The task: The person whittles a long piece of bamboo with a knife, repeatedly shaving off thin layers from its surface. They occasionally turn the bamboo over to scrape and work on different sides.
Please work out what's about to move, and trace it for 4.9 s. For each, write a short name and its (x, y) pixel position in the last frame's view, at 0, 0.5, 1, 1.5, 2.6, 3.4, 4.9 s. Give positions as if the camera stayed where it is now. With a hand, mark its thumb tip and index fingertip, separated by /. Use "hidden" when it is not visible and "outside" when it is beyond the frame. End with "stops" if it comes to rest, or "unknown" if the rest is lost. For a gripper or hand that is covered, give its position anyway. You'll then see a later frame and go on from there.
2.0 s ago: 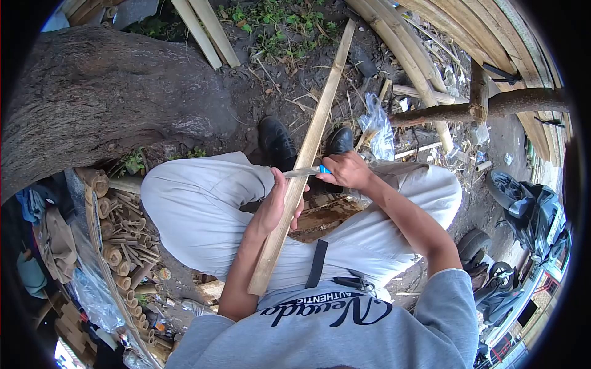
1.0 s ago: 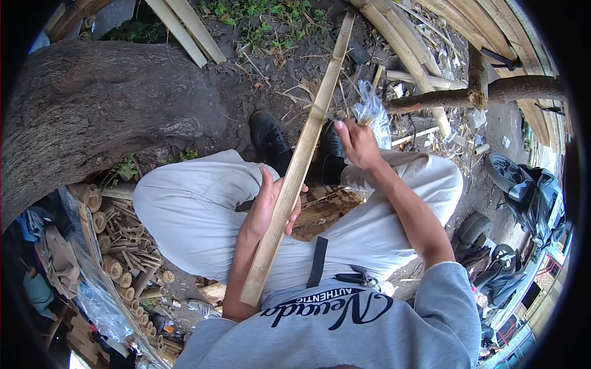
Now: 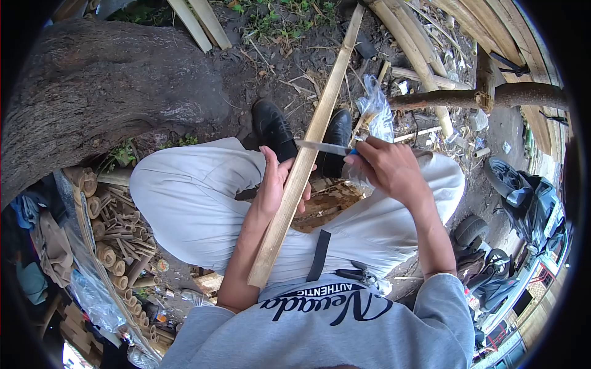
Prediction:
long split bamboo strip: (316, 133) (315, 135) (317, 132) (316, 134) (316, 140) (327, 156) (357, 178)
knife with blue handle: (340, 150) (359, 133) (374, 112) (347, 163) (376, 141) (356, 158) (353, 226)
left hand: (261, 145)/(314, 166) (259, 146)/(305, 162) (263, 146)/(304, 158) (262, 142)/(308, 157) (266, 146)/(316, 158) (302, 172)/(329, 182) (336, 228)/(350, 210)
right hand: (351, 159)/(366, 156) (363, 141)/(378, 142) (380, 121)/(392, 129) (352, 171)/(370, 169) (376, 151)/(389, 165) (352, 166)/(352, 179) (339, 246)/(339, 245)

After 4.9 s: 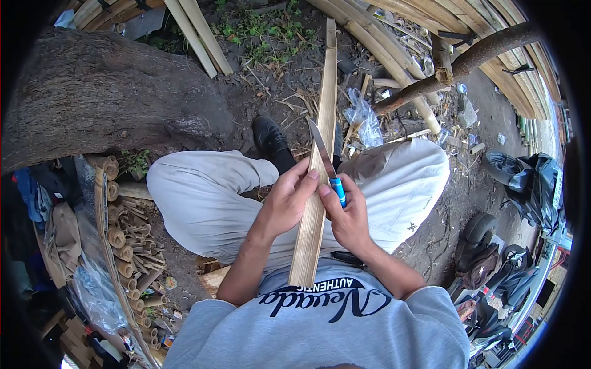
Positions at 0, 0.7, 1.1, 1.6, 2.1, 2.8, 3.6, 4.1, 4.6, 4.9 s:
long split bamboo strip: (325, 129) (319, 84) (310, 78) (311, 80) (304, 77) (301, 80) (298, 83) (307, 82) stops
knife with blue handle: (330, 170) (326, 104) (334, 122) (321, 148) (313, 150) (347, 92) (301, 159) (318, 156) (311, 152) (359, 99)
left hand: (316, 172)/(328, 163) (281, 132)/(303, 147) (287, 138)/(303, 149) (294, 146)/(303, 149) (284, 138)/(302, 148) (283, 137)/(303, 151) (276, 138)/(297, 154) (289, 136)/(306, 151) (289, 143)/(298, 146) (291, 138)/(308, 147)
right hand: (320, 187)/(322, 191) (318, 117)/(316, 127) (329, 123)/(334, 138) (323, 155)/(338, 154) (316, 155)/(327, 158) (345, 91)/(350, 103) (304, 166)/(321, 159) (320, 151)/(336, 149) (316, 154)/(327, 155) (356, 94)/(362, 107)

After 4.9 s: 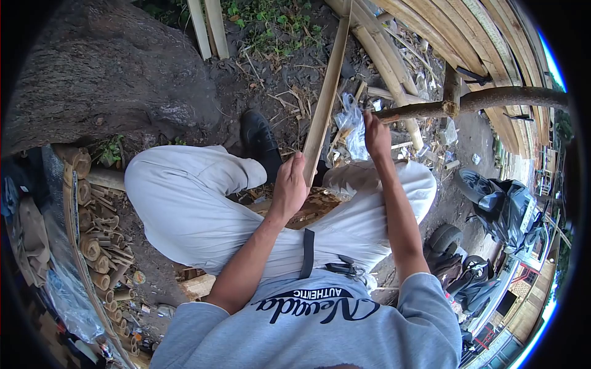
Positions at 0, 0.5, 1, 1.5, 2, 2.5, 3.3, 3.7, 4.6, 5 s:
long split bamboo strip: (327, 95) (327, 89) (329, 83) (330, 88) (330, 93) (333, 96) (333, 97) (335, 96) (359, 91) (355, 98)
knife with blue handle: (367, 114) (327, 147) (336, 131) (327, 147) (327, 150) (329, 153) (333, 155) (328, 148) (358, 137) (366, 183)
left hand: (301, 151)/(313, 160) (294, 153)/(308, 167) (295, 148)/(313, 167) (297, 150)/(315, 169) (299, 152)/(317, 170) (300, 152)/(316, 168) (304, 153)/(313, 169) (310, 154)/(319, 173) (331, 166)/(330, 184) (334, 161)/(334, 157)
right hand: (367, 110)/(367, 123) (327, 153)/(340, 156) (348, 130)/(340, 147) (337, 144)/(338, 164) (336, 147)/(338, 167) (339, 150)/(341, 170) (342, 151)/(346, 170) (341, 143)/(341, 164) (348, 146)/(345, 156) (363, 189)/(364, 195)

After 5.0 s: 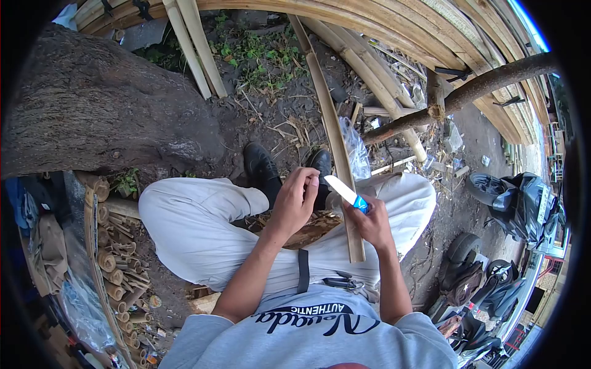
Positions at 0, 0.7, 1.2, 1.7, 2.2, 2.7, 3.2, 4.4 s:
long split bamboo strip: (331, 120) (316, 127) (293, 123) (295, 121) (290, 126) (291, 129) (287, 120) (288, 130)
knife with blue handle: (352, 197) (343, 181) (301, 179) (317, 173) (309, 197) (299, 198) (340, 191) (295, 186)
left hand: (316, 179)/(317, 176) (339, 169)/(350, 138) (297, 134)/(299, 142) (291, 127)/(299, 132) (295, 131)/(298, 139) (296, 135)/(298, 141) (290, 127)/(293, 135) (292, 132)/(294, 140)
right hand: (349, 203)/(351, 209) (353, 193)/(351, 181) (303, 189)/(304, 187) (325, 173)/(330, 187) (314, 197)/(325, 205) (305, 198)/(318, 208) (338, 192)/(343, 210) (298, 188)/(312, 195)

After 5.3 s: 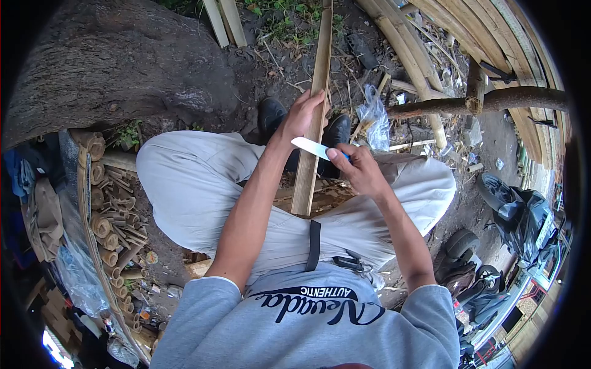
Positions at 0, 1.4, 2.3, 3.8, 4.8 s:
knife with blue handle: (325, 152) (319, 175) (317, 177) (328, 202) (330, 203)
right hand: (330, 148)/(341, 161) (322, 176)/(333, 185) (321, 180)/(334, 191) (332, 204)/(345, 211) (332, 205)/(345, 215)

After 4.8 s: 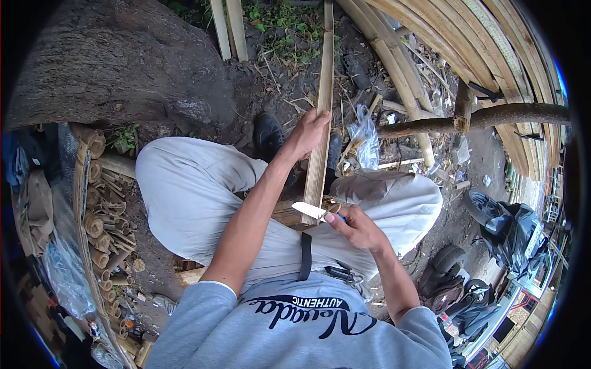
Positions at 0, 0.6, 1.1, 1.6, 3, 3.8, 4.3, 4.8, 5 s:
long split bamboo strip: (324, 101) (319, 101) (323, 103) (319, 85) (321, 97) (316, 99) (314, 103) (312, 109) (312, 109)
knife with blue handle: (323, 215) (314, 205) (321, 206) (323, 220) (336, 225) (348, 133) (339, 88) (332, 79) (332, 91)
left hand: (328, 111)/(329, 119) (322, 102)/(325, 111) (326, 105)/(327, 116) (321, 90)/(324, 99) (322, 96)/(321, 110) (309, 102)/(316, 108) (299, 111)/(318, 126) (298, 126)/(315, 143) (299, 127)/(315, 144)
right hand: (326, 216)/(337, 227) (319, 207)/(328, 216) (327, 209)/(335, 217) (327, 219)/(338, 227) (318, 210)/(319, 207) (356, 137)/(355, 146) (346, 85)/(347, 101) (338, 79)/(343, 91) (339, 90)/(341, 96)

